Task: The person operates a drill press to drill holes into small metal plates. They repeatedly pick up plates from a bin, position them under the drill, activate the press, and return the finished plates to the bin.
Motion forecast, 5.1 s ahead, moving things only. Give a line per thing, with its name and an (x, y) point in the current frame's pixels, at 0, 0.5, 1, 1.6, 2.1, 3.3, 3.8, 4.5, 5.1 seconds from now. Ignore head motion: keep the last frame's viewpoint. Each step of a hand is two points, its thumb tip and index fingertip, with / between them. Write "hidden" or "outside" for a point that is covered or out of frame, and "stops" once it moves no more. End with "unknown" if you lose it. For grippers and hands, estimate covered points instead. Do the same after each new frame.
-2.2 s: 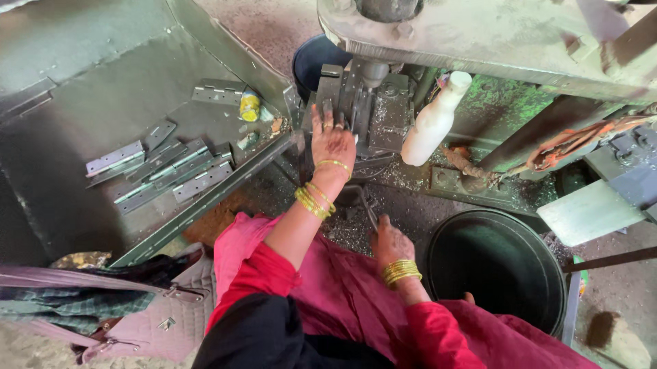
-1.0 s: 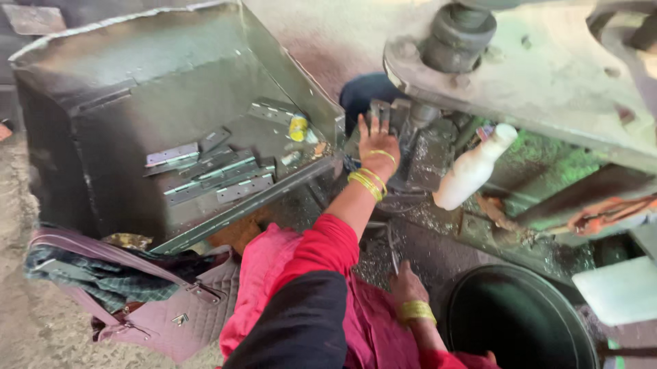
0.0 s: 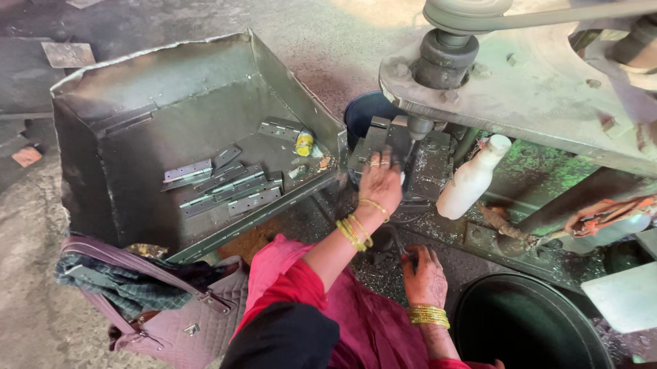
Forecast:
bent metal drill press lever: (396, 238) (396, 238) (397, 239) (396, 238) (398, 241) (395, 253) (398, 250) (396, 257) (398, 236)
steel hinge plate: (397, 152) (387, 173) (388, 171) (386, 172) (387, 165) (391, 155) (395, 145) (399, 136) (399, 136)
left hand: (395, 180)/(390, 169) (393, 190)/(386, 180) (388, 192)/(385, 184) (390, 194)/(384, 185) (390, 186)/(385, 179) (385, 181)/(385, 174) (391, 168)/(389, 163) (395, 157)/(392, 148) (290, 178)/(275, 163)
right hand: (405, 256)/(410, 250) (405, 258)/(411, 251) (401, 261)/(409, 252) (397, 263)/(407, 250) (394, 264)/(408, 249) (393, 279)/(406, 278) (397, 276)/(409, 274) (395, 282)/(408, 281) (416, 253)/(421, 249)

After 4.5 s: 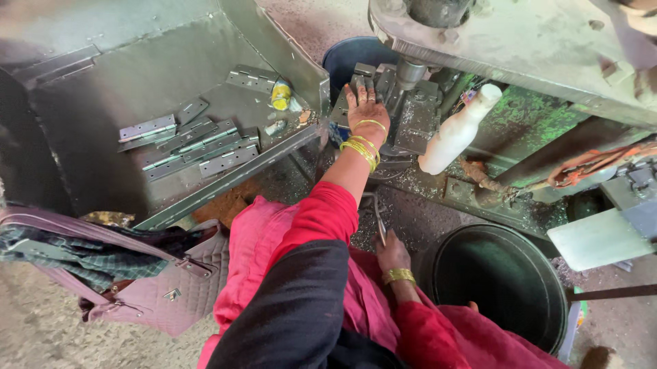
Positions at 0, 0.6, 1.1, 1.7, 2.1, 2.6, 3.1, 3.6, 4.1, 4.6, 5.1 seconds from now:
bent metal drill press lever: (377, 213) (381, 193) (381, 193) (380, 193) (380, 192) (379, 195) (378, 196) (380, 197) (376, 212) stops
steel hinge plate: (208, 137) (208, 137) (216, 141) (236, 138) (230, 145) (305, 99) (343, 91) (372, 126) (372, 115) (376, 103) (379, 91)
left hand: (379, 111)/(375, 101) (266, 135)/(248, 118) (235, 126)/(236, 122) (225, 143)/(210, 125) (219, 157)/(207, 138) (292, 122)/(294, 98) (331, 126)/(347, 113) (370, 159)/(376, 141) (371, 149)/(367, 141) (372, 134)/(368, 130) (374, 124)/(373, 116)
right hand: (376, 237)/(388, 236) (399, 209)/(404, 205) (396, 212)/(401, 208) (392, 213)/(398, 209) (392, 213)/(398, 209) (390, 214)/(395, 210) (387, 216)/(390, 212) (385, 217)/(391, 212) (374, 236)/(387, 229) (374, 241)/(387, 234) (373, 237)/(384, 238)

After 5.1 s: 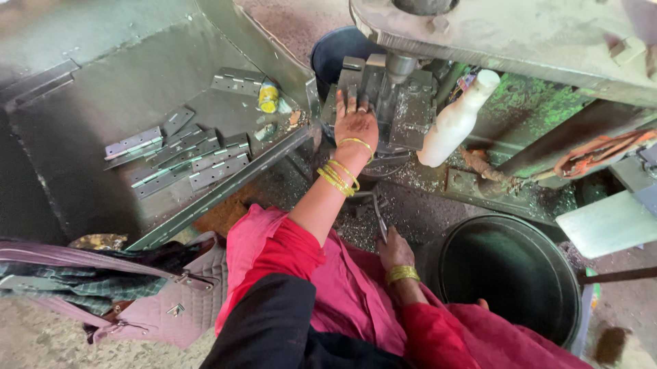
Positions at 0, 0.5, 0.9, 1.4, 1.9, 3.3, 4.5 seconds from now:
bent metal drill press lever: (377, 209) (378, 207) (375, 209) (382, 193) (386, 198) (374, 208) (377, 205)
steel hinge plate: (371, 84) (373, 77) (373, 75) (374, 108) (374, 99) (364, 115) (375, 79)
left hand: (367, 119)/(367, 111) (370, 106)/(369, 93) (368, 104)/(369, 88) (369, 162)/(362, 137) (390, 126)/(389, 118) (366, 143)/(360, 136) (373, 108)/(366, 104)
right hand: (376, 234)/(387, 234) (376, 236)/(389, 235) (379, 237)/(389, 235) (400, 201)/(403, 194) (398, 202)/(401, 198) (374, 234)/(386, 233) (377, 231)/(392, 230)

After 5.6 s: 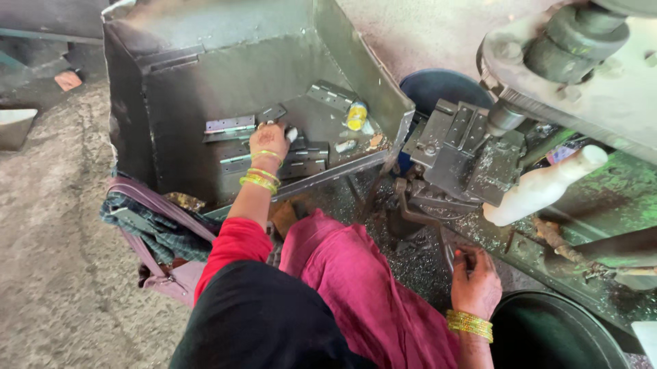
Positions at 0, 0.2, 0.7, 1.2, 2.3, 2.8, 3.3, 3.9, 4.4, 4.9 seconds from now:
bent metal drill press lever: (440, 231) (440, 232) (440, 234) (438, 233) (421, 248) (422, 248) (424, 246) (433, 236) (438, 233) (438, 239)
steel hinge plate: (269, 141) (269, 141) (275, 134) (279, 142) (453, 155) (457, 141) (461, 131) (464, 127) (472, 135) (441, 164)
left hand: (291, 133)/(285, 126) (290, 148)/(277, 120) (284, 138)/(268, 131) (266, 144)/(269, 137) (443, 184)/(433, 174) (439, 175)/(434, 169) (443, 163)/(443, 155) (448, 163)/(445, 150) (465, 162)/(468, 150) (436, 187)/(430, 171)
right hand: (459, 253)/(463, 252) (458, 253)/(462, 253) (457, 255)/(461, 254) (452, 252)/(457, 251) (410, 274)/(424, 272) (413, 273)/(426, 275) (414, 272)/(428, 273) (432, 262)/(448, 257) (452, 249)/(460, 246) (446, 252)/(454, 248)

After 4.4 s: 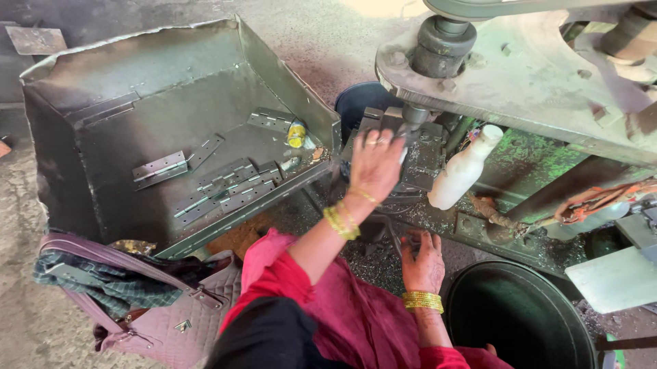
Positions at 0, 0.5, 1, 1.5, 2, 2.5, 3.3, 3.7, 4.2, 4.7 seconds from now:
bent metal drill press lever: (390, 228) (390, 233) (386, 246) (385, 245) (384, 246) (385, 243) (389, 231) stops
steel hinge plate: (391, 133) (376, 164) (382, 156) (381, 152) (383, 144) (389, 128) stops
steel hinge plate: (224, 176) (224, 176) (224, 176) (224, 176) (224, 176) (224, 176) (224, 176) (236, 173) (251, 163) (380, 162)
left hand: (397, 158)/(397, 148) (382, 186)/(374, 173) (386, 179)/(380, 167) (382, 181)/(376, 173) (378, 175)/(376, 169) (382, 163)/(381, 157) (289, 173)/(287, 162) (240, 175)/(232, 170) (249, 164)/(246, 159) (379, 181)/(376, 167)
right hand: (405, 240)/(412, 235) (400, 243)/(406, 238) (385, 268)/(396, 266) (381, 271)/(392, 269) (381, 269)/(393, 270) (381, 270)/(394, 270) (399, 250)/(413, 245) (398, 255)/(411, 245) (397, 251)/(408, 243) (391, 251)/(401, 245)

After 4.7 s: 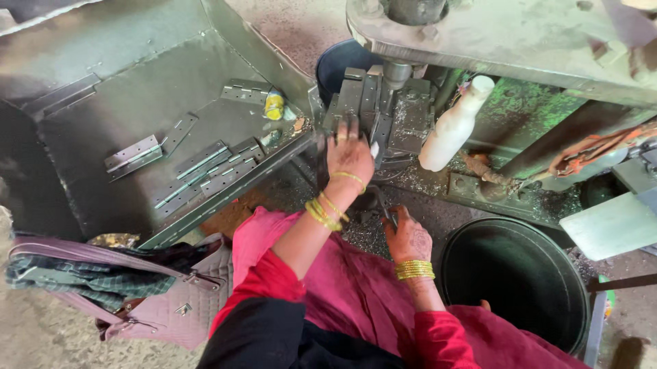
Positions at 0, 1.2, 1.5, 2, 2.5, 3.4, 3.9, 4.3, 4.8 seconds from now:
bent metal drill press lever: (381, 200) (383, 208) (382, 212) (385, 215) (382, 195) (383, 198) (379, 212) (384, 201) (382, 206)
steel hinge plate: (365, 127) (367, 109) (373, 93) (376, 86) (371, 114) (370, 128) (371, 118) (371, 115) (371, 106)
left hand: (367, 147)/(363, 133) (368, 139)/(369, 130) (376, 125)/(373, 117) (379, 112)/(376, 101) (364, 160)/(365, 145) (381, 150)/(366, 141) (374, 137)/(367, 128) stops
right hand: (384, 219)/(394, 212) (383, 235)/(398, 228) (379, 239)/(394, 239) (381, 244)/(396, 238) (399, 205)/(407, 195) (388, 214)/(397, 204) (383, 236)/(395, 233) (386, 232)/(400, 227) (383, 233)/(395, 230)

